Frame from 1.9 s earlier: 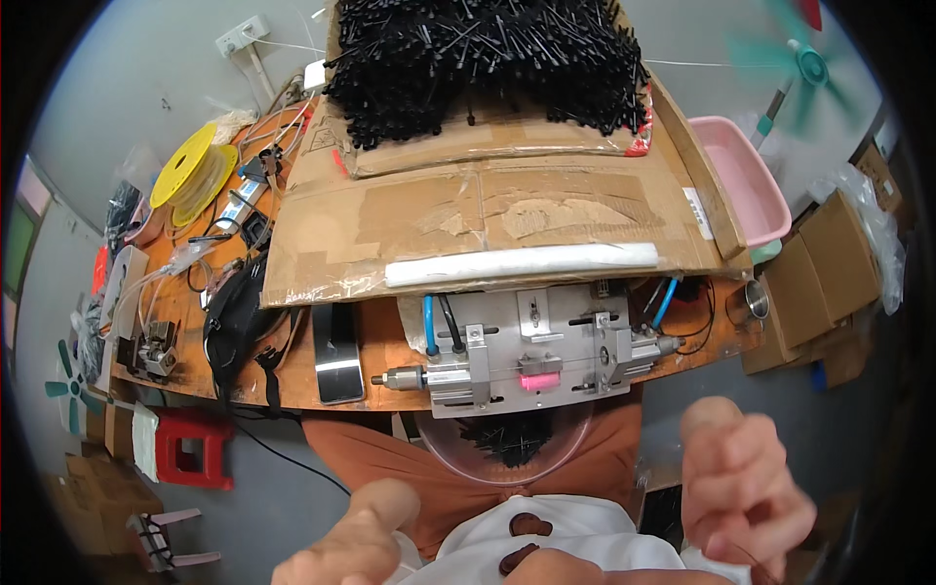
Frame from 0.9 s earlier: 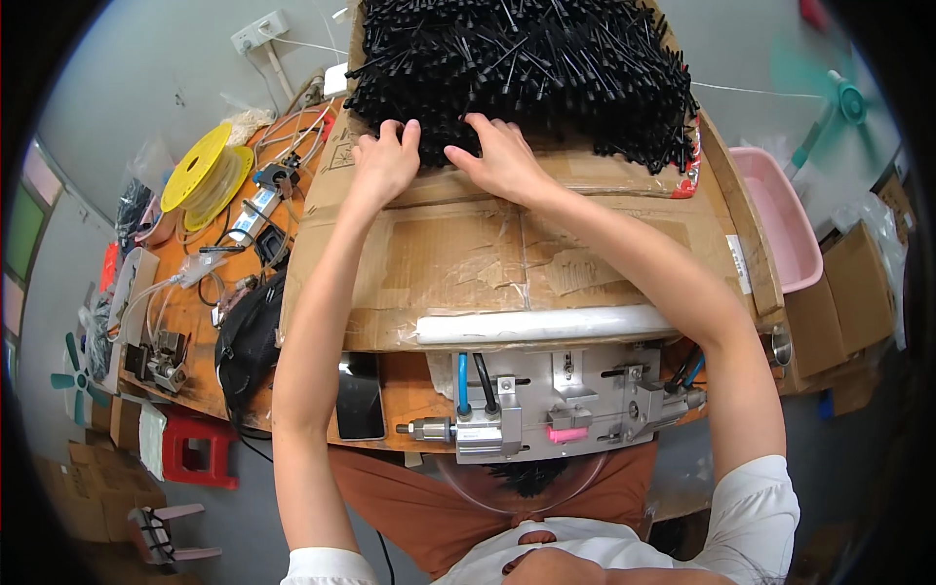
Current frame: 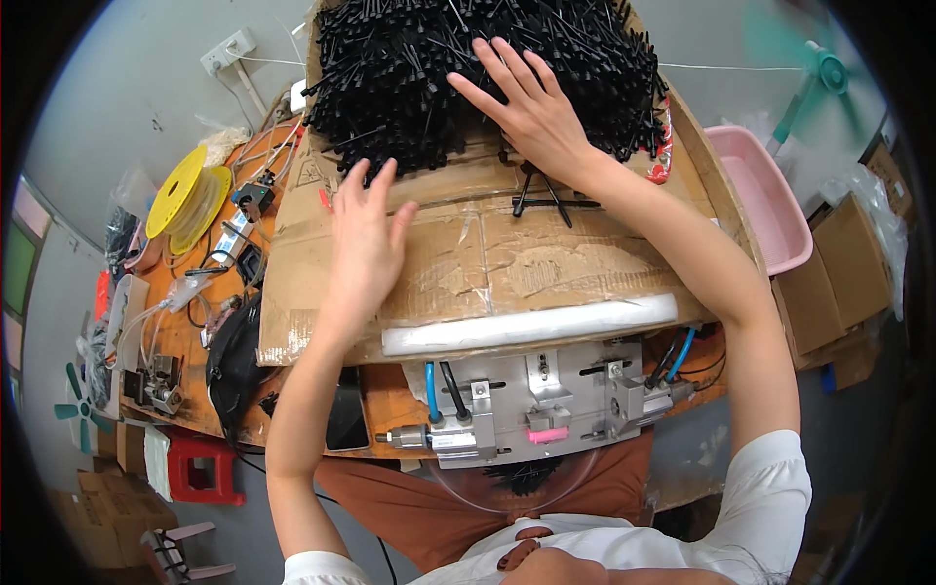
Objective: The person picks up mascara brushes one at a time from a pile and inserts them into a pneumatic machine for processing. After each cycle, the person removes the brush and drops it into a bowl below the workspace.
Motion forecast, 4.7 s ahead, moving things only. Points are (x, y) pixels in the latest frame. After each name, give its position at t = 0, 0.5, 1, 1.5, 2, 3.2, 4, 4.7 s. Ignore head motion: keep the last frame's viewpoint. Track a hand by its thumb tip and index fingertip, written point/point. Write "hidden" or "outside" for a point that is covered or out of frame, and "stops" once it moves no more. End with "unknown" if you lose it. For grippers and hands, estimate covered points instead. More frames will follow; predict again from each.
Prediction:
black mascara brush: hidden hidden hidden (383, 315) (383, 315) (461, 237) (498, 395) (542, 420)
black mascara brush: hidden hidden hidden hidden hidden hidden (713, 255) (717, 313)
left hand: (405, 205)/(386, 163) (413, 189)/(398, 141) (432, 143)/(405, 89) (443, 163)/(443, 125) (366, 291)/(374, 267) (416, 222)/(424, 223) (506, 447)/(508, 396) (543, 470)/(550, 424)
right hand: (506, 104)/(456, 78) (470, 99)/(437, 90) (469, 154)/(472, 151) (515, 210)/(478, 203) (610, 352)/(592, 332) (581, 188)/(574, 175) (755, 274)/(725, 261) (708, 370)/(708, 348)

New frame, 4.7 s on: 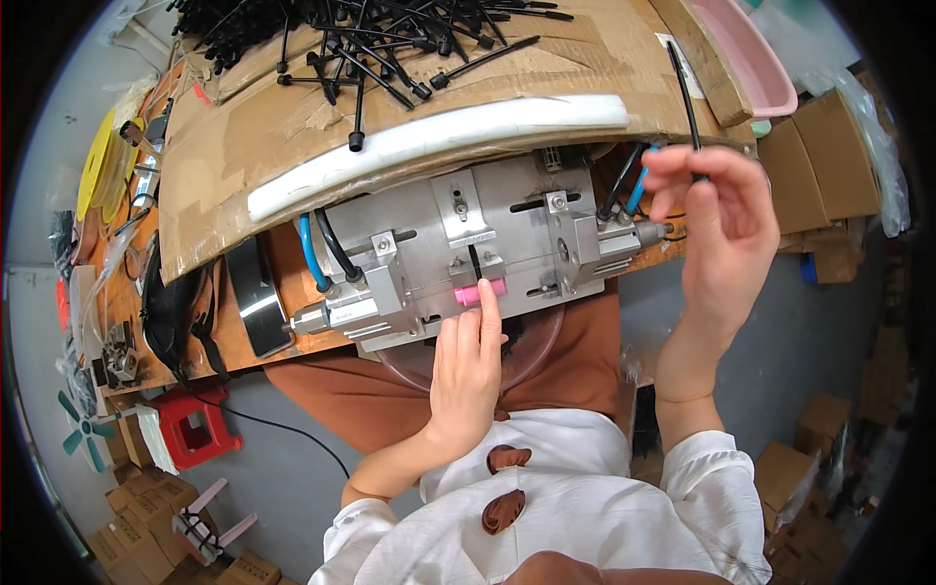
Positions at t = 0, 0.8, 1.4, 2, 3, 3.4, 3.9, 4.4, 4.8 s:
black mascara brush: (687, 105) (481, 281) hidden hidden hidden hidden hidden hidden hidden
black mascara brush: (358, 110) (333, 172) (328, 110) (482, 278) hidden hidden hidden hidden hidden
black mascara brush: (484, 60) (484, 60) (577, 59) (690, 78) (488, 291) hidden hidden hidden hidden
black mascara brush: hidden hidden hidden (314, 151) (386, 193) (480, 282) (484, 282) hidden hidden
black mascara brush: hidden hidden hidden hidden hidden hidden hidden (342, 91) (305, 83)
left hand: (494, 341)/(487, 281) (340, 246)/(338, 219) (372, 198)/(330, 102) (484, 344)/(486, 286) (319, 261)/(329, 217) (496, 337)/(487, 292) (496, 341)/(492, 285) (305, 94)/(321, 74) (252, 64)/(269, 47)
right hand: (688, 185)/(682, 155) (499, 349)/(481, 285) (508, 19)/(508, 16) (731, 139)/(700, 96) (523, 339)/(525, 268) (564, 285)/(570, 236) (581, 279)/(587, 235) (418, 50)/(424, 37) outside

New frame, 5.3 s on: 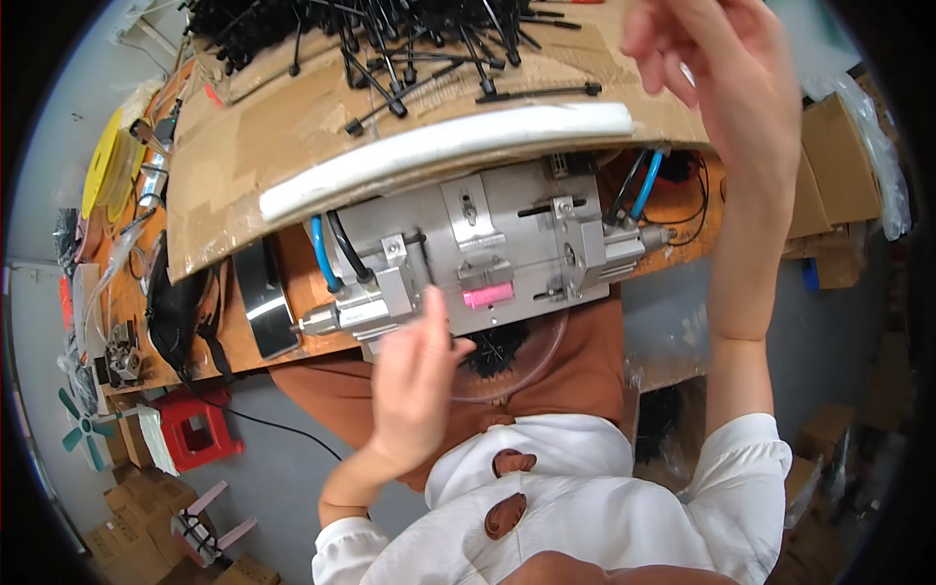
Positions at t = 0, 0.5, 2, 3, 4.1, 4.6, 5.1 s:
black mascara brush: (431, 281) (485, 287) hidden hidden hidden hidden hidden
black mascara brush: hidden hidden (658, 96) (477, 290) hidden hidden hidden
black mascara brush: hidden hidden hidden hidden (626, 329) (562, 301) (488, 288)
left hand: (448, 339)/(436, 280) (499, 341)/(490, 291) (499, 344)/(491, 283) (398, 110)/(388, 106) (500, 348)/(492, 296) (491, 351)/(480, 293) (439, 368)/(424, 310)
right hand: outside (696, 164)/(689, 127) (681, 172)/(665, 125) (504, 360)/(496, 313) (638, 405)/(635, 371) (559, 354)/(556, 314) (503, 345)/(490, 293)

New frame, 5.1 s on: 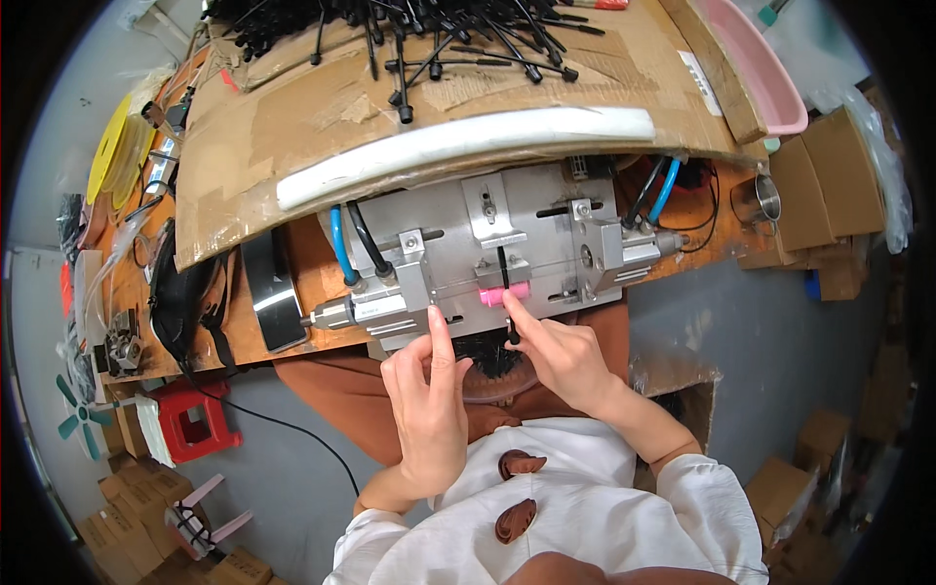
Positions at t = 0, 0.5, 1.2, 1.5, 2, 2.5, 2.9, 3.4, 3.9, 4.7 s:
black mascara brush: (401, 79) (397, 99) (502, 285) (506, 281) hidden hidden hidden hidden hidden hidden
black mascara brush: hidden hidden (668, 58) (729, 117) (512, 287) (515, 304) hidden hidden hidden hidden
black mascara brush: hidden hidden (449, 71) (449, 71) (450, 65) (440, 229) (512, 279) hidden hidden hidden
black mascara brush: hidden hidden hidden hidden hidden hidden (640, 29) (504, 289) (508, 292) hidden
black mascara brush: hidden hidden hidden hidden hidden (342, 75) (342, 75) (355, 105) (307, 106) (504, 281)
left hand: (452, 365)/(443, 306) (405, 117)/(405, 98) (506, 353)/(503, 294) (509, 344)/(508, 287) (430, 125)/(428, 85) (459, 313)/(451, 240) (510, 346)/(516, 288) (380, 97)/(349, 82) (332, 159)/(327, 146) (514, 337)/(510, 281)
right hand: (517, 345)/(508, 292) (598, 154)/(604, 126) (677, 94)/(657, 66) (701, 183)/(706, 151) (523, 349)/(521, 298) (563, 130)/(573, 98) (643, 51)/(633, 45) (518, 350)/(512, 300) (432, 93)/(417, 69) (610, 266)/(627, 217)

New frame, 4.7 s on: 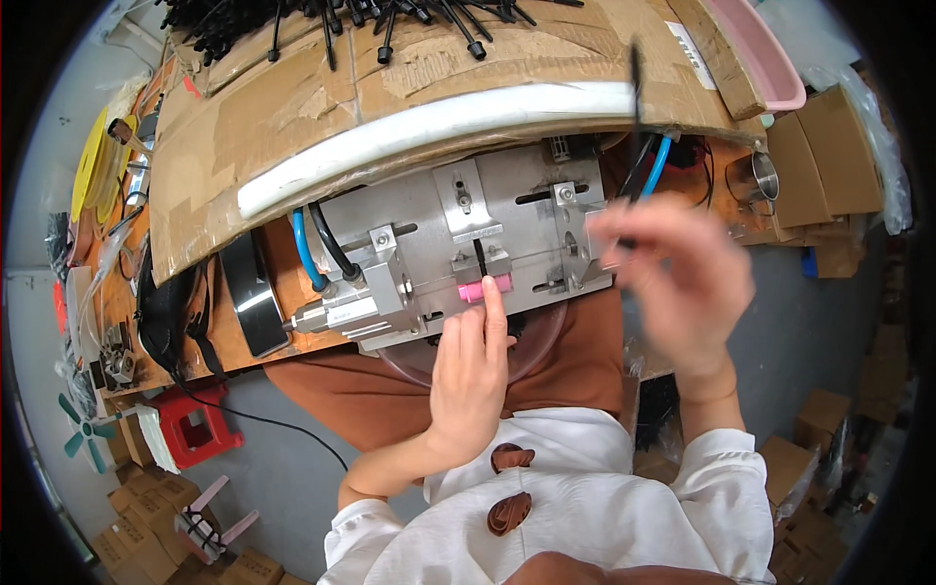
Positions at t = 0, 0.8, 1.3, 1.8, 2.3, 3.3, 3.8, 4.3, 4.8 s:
black mascara brush: (636, 139) (495, 299) hidden hidden hidden hidden hidden hidden hidden
black mascara brush: hidden (371, 173) (487, 273) (492, 287) hidden hidden hidden hidden hidden
black mascara brush: hidden hidden hidden (531, 273) (503, 284) hidden hidden hidden hidden
black mascara brush: hidden (396, 52) (396, 52) (396, 52) (413, 127) (491, 322) hidden hidden hidden
black mascara brush: hidden hidden hidden hidden hidden hidden hidden (339, 92) (357, 123)
left hand: (500, 330)/(491, 272) (387, 254)/(358, 150) (505, 334)/(493, 283) (468, 239)/(457, 168) (417, 232)/(413, 169) (338, 94)/(337, 65) (302, 100)/(317, 75) (337, 95)/(341, 71) (367, 131)/(359, 110)
right hand: (598, 257)/(616, 202) (494, 136)/(502, 74) outside (531, 334)/(538, 278) (510, 347)/(512, 282) (426, 74)/(449, 57) (438, 42)/(450, 35) (510, 9)/(512, 9) (592, 13)/outside

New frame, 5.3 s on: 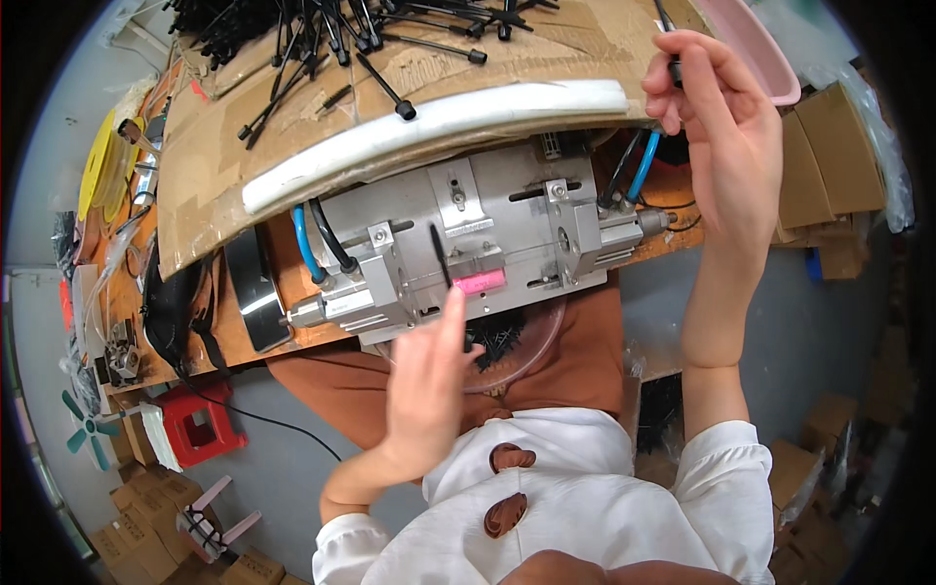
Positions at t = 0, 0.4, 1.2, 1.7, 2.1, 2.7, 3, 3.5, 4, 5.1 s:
black mascara brush: (445, 275) (486, 269) hidden hidden hidden hidden hidden hidden hidden hidden
black mascara brush: (665, 26) (714, 68) (492, 274) hidden hidden hidden hidden hidden hidden hidden
black mascara brush: (383, 85) (383, 85) (400, 109) (488, 269) (484, 283) hidden hidden hidden hidden hidden
black mascara brush: (436, 47) (436, 47) (436, 47) (530, 127) (587, 190) (483, 273) (485, 277) hidden hidden hidden
black mascara brush: hidden hidden hidden hidden hidden (302, 109) (354, 184) (488, 269) (497, 296) hidden
black mascara brush: hidden hidden hidden hidden hidden hidden hidden hidden (511, 278) (486, 277)
left hand: (462, 350)/(455, 295) (485, 340)/(489, 275) (419, 201)/(418, 167) (499, 337)/(494, 279) (438, 282)/(445, 228) (267, 155)/(273, 130) (379, 273)/(360, 193) (497, 337)/(495, 276) (338, 127)/(344, 82) (327, 114)/(350, 54)
right hand: (683, 56)/(651, 31) (728, 150)/(707, 110) (501, 336)/(490, 277) (500, 46)/(485, 38) (563, 298)/(567, 270) (506, 327)/(488, 275) (429, 5)/(421, 1) outside (516, 339)/(514, 291) (535, 28)/(527, 18)

